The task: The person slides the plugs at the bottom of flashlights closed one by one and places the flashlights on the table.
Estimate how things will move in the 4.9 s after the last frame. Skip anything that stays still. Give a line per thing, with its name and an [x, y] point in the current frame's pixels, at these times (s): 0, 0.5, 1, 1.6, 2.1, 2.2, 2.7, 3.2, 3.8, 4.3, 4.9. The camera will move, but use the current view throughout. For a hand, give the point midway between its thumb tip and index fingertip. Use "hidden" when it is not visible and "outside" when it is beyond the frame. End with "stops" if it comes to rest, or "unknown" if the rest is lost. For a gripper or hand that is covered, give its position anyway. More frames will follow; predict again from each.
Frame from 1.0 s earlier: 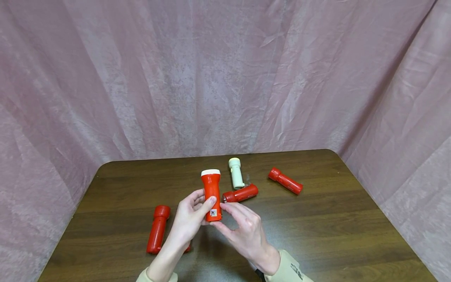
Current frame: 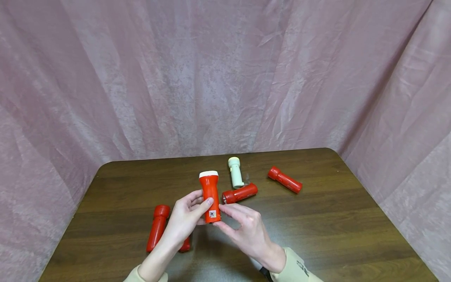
red flashlight with white rim: [211, 197] [210, 199] [213, 207] [214, 215] [213, 221] [213, 221] [212, 223] stops
left hand: [210, 195] [208, 197] [212, 205] [213, 214] [212, 218] [211, 219] [209, 221] [207, 223] stops
right hand: [214, 215] [213, 218] [215, 224] [216, 230] [216, 236] [215, 237] stops

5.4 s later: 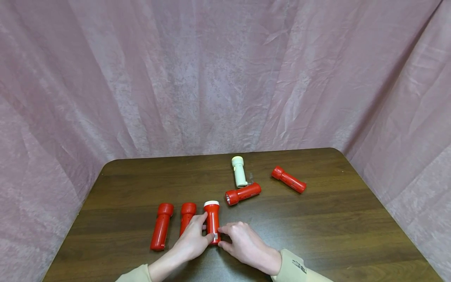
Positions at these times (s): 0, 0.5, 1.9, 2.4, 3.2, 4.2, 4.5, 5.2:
left hand: [208, 222] [210, 218] [222, 198] [233, 192] [246, 192] [249, 194] stops
right hand: [216, 238] [221, 232] [240, 219] [251, 210] [259, 201] [270, 193] [270, 192] [270, 186]

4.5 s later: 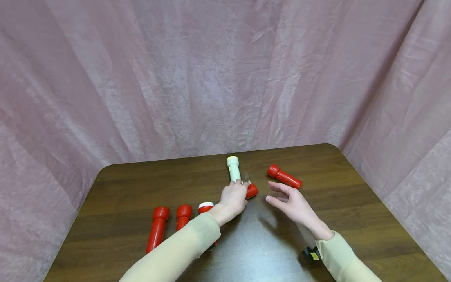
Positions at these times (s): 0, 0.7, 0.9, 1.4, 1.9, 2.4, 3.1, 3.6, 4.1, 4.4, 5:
red flashlight: [240, 194] [240, 194] [240, 196] [242, 197] [242, 202] [239, 205] [237, 207] [235, 207] stops
left hand: [245, 193] [244, 195] [244, 196] [246, 198] [246, 201] [245, 204] [242, 208] stops
right hand: [265, 190] [265, 185] [264, 185] [264, 187] [261, 192] [257, 199] [254, 204] [252, 206] stops

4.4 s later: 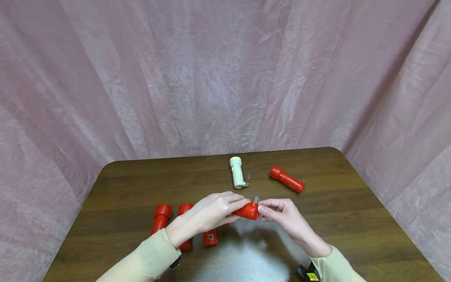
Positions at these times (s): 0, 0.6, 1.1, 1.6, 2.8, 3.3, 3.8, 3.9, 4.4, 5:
right hand: [255, 207] [255, 208] [254, 209] [253, 211] [251, 212] stops

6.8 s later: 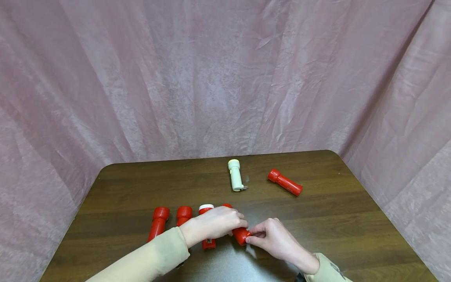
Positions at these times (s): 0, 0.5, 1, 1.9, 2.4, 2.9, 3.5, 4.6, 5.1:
left hand: [233, 233] [233, 229] [234, 229] [230, 203] [230, 206] [229, 205] [228, 205] [227, 181] [228, 174]
right hand: [243, 238] [241, 241] [241, 243] [238, 240] [237, 240] [234, 240] [233, 240] [242, 222] [249, 211]

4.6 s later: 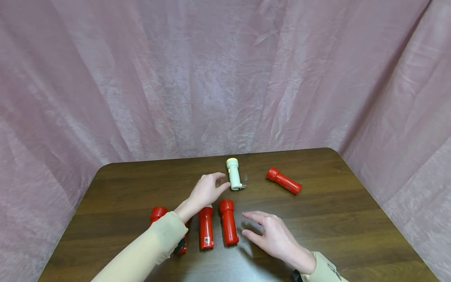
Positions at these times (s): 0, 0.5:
right hand: [240, 222] [247, 211]

